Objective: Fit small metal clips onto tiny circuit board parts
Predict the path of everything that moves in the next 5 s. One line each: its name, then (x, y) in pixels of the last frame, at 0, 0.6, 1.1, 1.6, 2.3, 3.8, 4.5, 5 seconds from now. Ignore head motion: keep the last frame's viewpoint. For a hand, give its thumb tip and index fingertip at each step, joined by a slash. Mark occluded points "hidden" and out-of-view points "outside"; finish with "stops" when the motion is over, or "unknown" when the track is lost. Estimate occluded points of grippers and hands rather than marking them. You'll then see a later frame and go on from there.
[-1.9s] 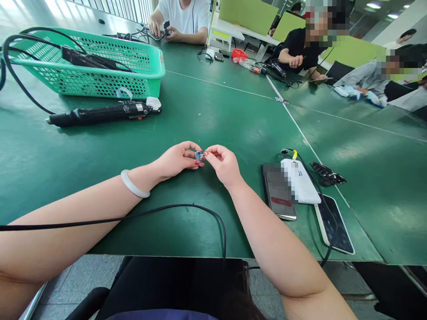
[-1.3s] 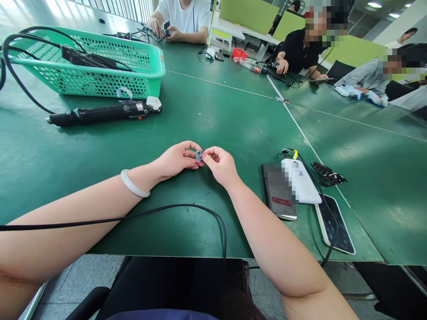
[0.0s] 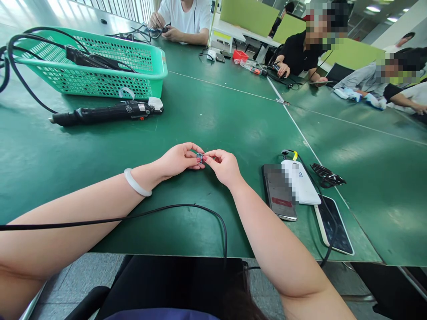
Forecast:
tiny circuit board part: (199, 157) (193, 146) (197, 150) (199, 152) (199, 153) (198, 147) (198, 149) (199, 151)
left hand: (204, 160)/(203, 154) (195, 147)/(198, 140) (197, 149)/(203, 145) (200, 153)/(202, 148) (199, 152)/(203, 148) (195, 147)/(198, 144) (195, 149)/(198, 145) (198, 150)/(200, 147)
right hand: (203, 157)/(202, 158) (213, 155)/(208, 155) (211, 156)/(207, 157) (213, 155)/(208, 159) (213, 152)/(209, 155) (207, 157)/(203, 155) (206, 163)/(203, 162) (209, 161)/(205, 162)

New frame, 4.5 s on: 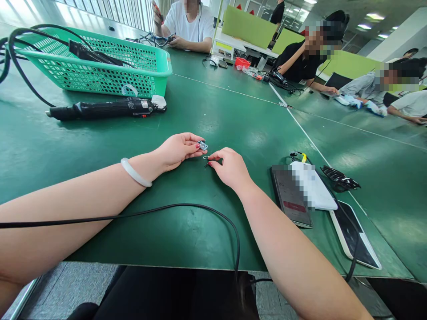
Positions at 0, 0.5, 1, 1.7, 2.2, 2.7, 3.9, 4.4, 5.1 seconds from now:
tiny circuit board part: (203, 146) (204, 148) (205, 151) (207, 152) (209, 154) (207, 155) (207, 153) (204, 146) (206, 147)
left hand: (200, 146)/(203, 142) (203, 148)/(205, 144) (204, 150)/(207, 145) (207, 154)/(209, 148) (210, 160)/(209, 152) (210, 159)/(207, 152) (211, 154)/(206, 151) (204, 146)/(204, 144) (205, 146)/(204, 145)
right hand: (211, 162)/(208, 161) (214, 160)/(210, 161) (217, 159)/(214, 164) (220, 159)/(216, 163) (218, 151)/(215, 156) (215, 153)/(211, 157) (215, 153)/(214, 159) (212, 155)/(213, 153) (219, 156)/(214, 161)

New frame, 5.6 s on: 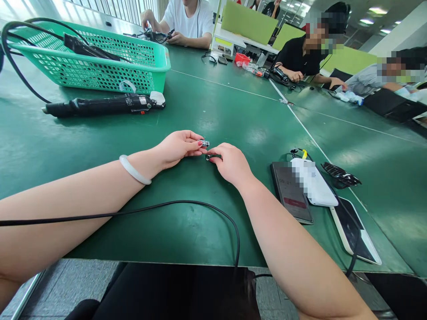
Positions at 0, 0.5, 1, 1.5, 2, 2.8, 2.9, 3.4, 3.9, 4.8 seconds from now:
tiny circuit board part: (205, 143) (205, 144) (205, 144) (207, 148) (208, 153) (209, 153) (209, 153) (215, 146) (206, 152) (131, 157)
small silver metal clip: (207, 158) (207, 158) (208, 161) (218, 152) (211, 153) hidden hidden hidden hidden hidden
left hand: (203, 143)/(204, 141) (204, 143)/(204, 142) (205, 144)/(204, 142) (208, 150)/(205, 145) (211, 157)/(208, 151) (212, 156)/(208, 149) (212, 155)/(209, 149) (208, 158)/(210, 141) (213, 146)/(216, 146) unknown
right hand: (213, 157)/(206, 156) (215, 156)/(211, 160) (214, 160)/(212, 159) (225, 150)/(221, 155) (217, 150)/(212, 155) (213, 157)/(210, 151) (213, 157)/(210, 152) (219, 151)/(217, 147) (205, 154)/(204, 154) (206, 153)/(210, 153)

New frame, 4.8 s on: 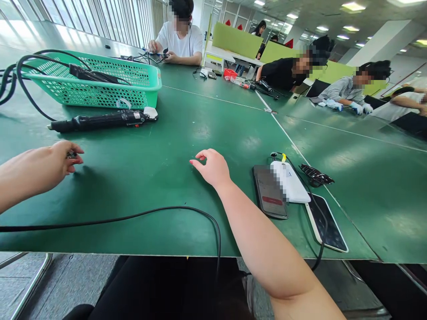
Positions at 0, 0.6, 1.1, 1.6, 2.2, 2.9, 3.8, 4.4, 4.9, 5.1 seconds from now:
tiny circuit board part: (126, 166) (81, 170) hidden hidden hidden hidden hidden hidden hidden hidden
tiny circuit board part: hidden hidden (66, 157) (176, 158) (177, 155) (180, 158) (184, 162) (184, 163) (184, 162) (179, 156)
right hand: (192, 160)/(196, 160) (193, 160)/(196, 160) (195, 160)/(196, 164) (198, 161)/(195, 164) (190, 164)/(188, 166) (198, 158)/(191, 158) (185, 159)/(190, 165) (186, 159)/(190, 166) (186, 157)/(189, 162) (190, 158)/(191, 163)

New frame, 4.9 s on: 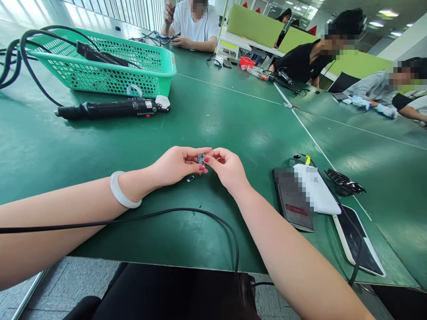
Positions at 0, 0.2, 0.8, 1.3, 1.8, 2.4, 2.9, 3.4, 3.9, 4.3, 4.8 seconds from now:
tiny circuit board part: (202, 160) (195, 152) (199, 155) (202, 160) (201, 158) (199, 155) (200, 153) (190, 144) (194, 147) (199, 156) (195, 148)
tiny brass clip: (199, 174) (199, 174) (205, 160) (206, 159) hidden hidden hidden hidden hidden hidden hidden
left hand: (207, 168)/(212, 150) (202, 160)/(203, 144) (201, 154)/(203, 151) (207, 160)/(209, 154) (205, 164)/(205, 155) (199, 157)/(203, 151) (195, 153)/(201, 150) (188, 144)/(191, 140) (194, 150)/(195, 143) (201, 162)/(201, 152) (194, 150)/(195, 144)
right hand: (204, 155)/(206, 160) (208, 156)/(208, 161) (207, 160)/(206, 164) (207, 158)/(208, 163) (209, 155)/(207, 160) (207, 158)/(201, 156) (207, 159)/(203, 154) (189, 168)/(185, 170) (208, 160)/(202, 164) (206, 156)/(201, 157) (203, 159)/(198, 159)

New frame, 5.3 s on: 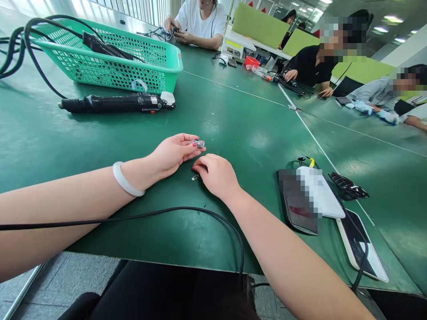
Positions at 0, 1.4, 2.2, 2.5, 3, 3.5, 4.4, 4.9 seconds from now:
tiny circuit board part: (199, 144) (207, 155) (207, 157) (208, 157) (208, 158) (209, 159) (207, 158) (204, 150)
left hand: (198, 145)/(199, 140) (210, 151)/(205, 152) (211, 155)/(207, 154) (211, 156)/(207, 154) (211, 156)/(207, 155) (211, 157)/(208, 156) (211, 158)/(209, 155) (202, 150)/(203, 146)
right hand: (196, 165)/(194, 169) (214, 153)/(211, 158) (215, 156)/(211, 162) (215, 156)/(211, 163) (215, 157)/(211, 163) (216, 157)/(212, 161) (213, 158)/(210, 159) (197, 179)/(195, 176)

